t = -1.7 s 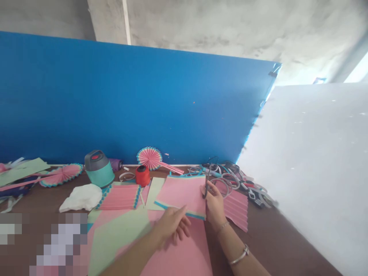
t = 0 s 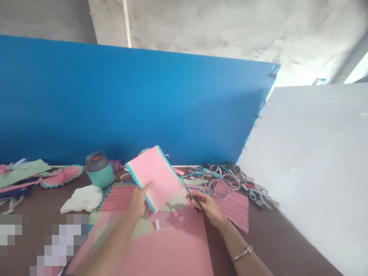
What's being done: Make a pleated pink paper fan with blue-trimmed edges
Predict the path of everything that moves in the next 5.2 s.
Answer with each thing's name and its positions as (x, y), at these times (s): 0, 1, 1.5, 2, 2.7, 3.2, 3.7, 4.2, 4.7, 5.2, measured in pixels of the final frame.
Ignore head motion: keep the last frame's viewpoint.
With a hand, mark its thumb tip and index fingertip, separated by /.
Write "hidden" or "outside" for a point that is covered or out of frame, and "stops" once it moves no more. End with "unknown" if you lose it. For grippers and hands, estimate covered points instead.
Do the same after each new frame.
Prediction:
pink paper sheet with blue-trimmed edges: (155, 178) (155, 178) (169, 188) (176, 195) (171, 211) stops
left hand: (154, 183)/(153, 180) (154, 183)/(152, 180) (164, 188)/(164, 185) (166, 193)/(165, 190) (151, 238)/(160, 240) (158, 240)/(161, 237) (156, 229)/(156, 235) stops
right hand: (191, 202)/(188, 198) (192, 198)/(193, 193) (198, 200)/(198, 196) (203, 177)/(201, 180) (194, 235)/(186, 235) (190, 230)/(192, 236) (191, 227)/(194, 235) (195, 236)/(193, 234) (196, 234)/(195, 238) (196, 242)/(192, 237)

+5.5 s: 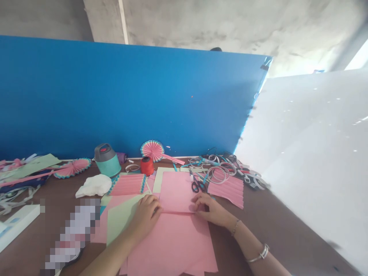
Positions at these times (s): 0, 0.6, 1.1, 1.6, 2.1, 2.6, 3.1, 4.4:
left hand: (160, 208)/(160, 213) (159, 208)/(158, 213) (158, 208)/(158, 213) (158, 208)/(159, 211) (163, 212)/(179, 212) (159, 213)/(172, 214) (151, 214)/(165, 214) (152, 212)/(163, 216)
right hand: (197, 213)/(196, 212) (198, 210)/(197, 215) (198, 213)/(198, 215) (199, 214)/(196, 213) (195, 216)/(179, 215) (195, 214)/(183, 215) (199, 217)/(188, 217) (194, 208)/(197, 210)

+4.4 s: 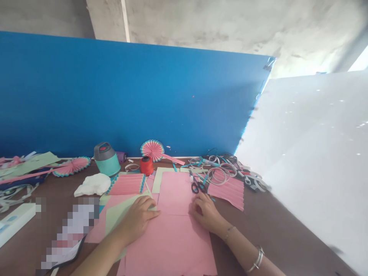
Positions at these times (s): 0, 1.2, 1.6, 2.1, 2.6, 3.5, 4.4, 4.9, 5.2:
pink paper sheet with blue-trimmed edges: (175, 193) (176, 192) (177, 176) (168, 180) (171, 189) stops
left hand: (152, 212)/(162, 216) (149, 209)/(161, 208) (167, 201)/(166, 199) (158, 180)/(162, 181) (164, 210)/(166, 214) (156, 205)/(153, 210) (159, 203)/(153, 210) (159, 205)/(152, 211) (158, 206)/(153, 211)
right hand: (194, 209)/(196, 211) (191, 212)/(190, 217) (183, 200)/(180, 205) (189, 191)/(185, 182) (190, 209)/(188, 212) (189, 204)/(192, 209) stops

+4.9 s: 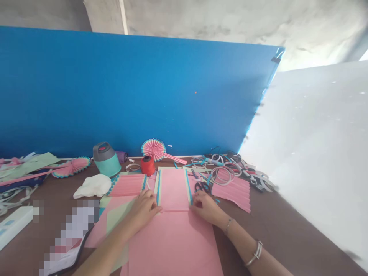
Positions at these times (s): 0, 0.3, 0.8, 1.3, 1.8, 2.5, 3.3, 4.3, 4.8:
pink paper sheet with blue-trimmed edges: (174, 190) (173, 190) (173, 190) (173, 190) (173, 190) (169, 189) (183, 192) (178, 193) (177, 192)
left hand: (161, 207)/(154, 213) (161, 208)/(155, 213) (160, 208)/(173, 207) (162, 210)/(169, 214) (146, 209)/(160, 217) (173, 202)/(172, 212) (170, 204)/(176, 201) (163, 211)/(165, 216) (162, 208)/(162, 214)
right hand: (194, 207)/(198, 211) (195, 207)/(198, 210) (195, 207)/(192, 205) (193, 210)/(180, 213) (193, 211)/(189, 216) (188, 208)/(183, 211) (185, 215)/(182, 211) (194, 207)/(193, 213) (196, 206)/(194, 212)

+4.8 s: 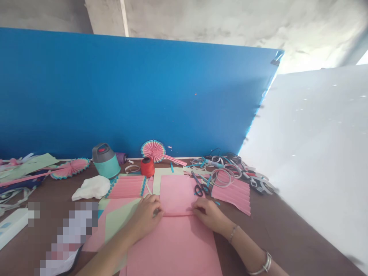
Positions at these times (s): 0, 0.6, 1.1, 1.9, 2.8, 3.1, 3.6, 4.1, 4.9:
pink paper sheet with blue-trimmed edges: (177, 195) (176, 196) (176, 196) (177, 196) (177, 193) (175, 190) (141, 172) (176, 196) (174, 197)
left hand: (161, 211)/(161, 217) (162, 211)/(158, 217) (162, 213)/(157, 219) (164, 217)/(179, 218) (152, 208)/(159, 209) (168, 209)/(169, 218) (152, 196)/(154, 194) (168, 216)/(172, 218) (161, 213)/(164, 215)
right hand: (195, 209)/(194, 215) (196, 211)/(194, 213) (197, 212)/(195, 215) (194, 216)/(180, 217) (197, 209)/(192, 211) (193, 206)/(189, 208) (193, 216)/(185, 214) (190, 212)/(189, 218) (197, 212)/(193, 215)

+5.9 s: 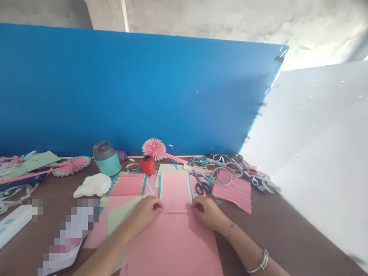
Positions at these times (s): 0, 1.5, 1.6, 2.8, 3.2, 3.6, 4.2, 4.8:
pink paper sheet with blue-trimmed edges: (175, 193) (177, 188) (180, 186) (174, 196) stops
left hand: (158, 209)/(161, 213) (149, 201)/(159, 193) (158, 201)/(163, 203) (170, 213)/(172, 218) (159, 215)/(162, 221) (158, 211)/(159, 217) (156, 210)/(159, 214) (156, 209)/(163, 213)
right hand: (198, 209)/(194, 212) (197, 210)/(190, 209) (194, 207)/(188, 207) (191, 213)/(189, 216) (194, 213)/(189, 214) (191, 205)/(190, 212) (191, 208)/(190, 209) (193, 208)/(189, 209)

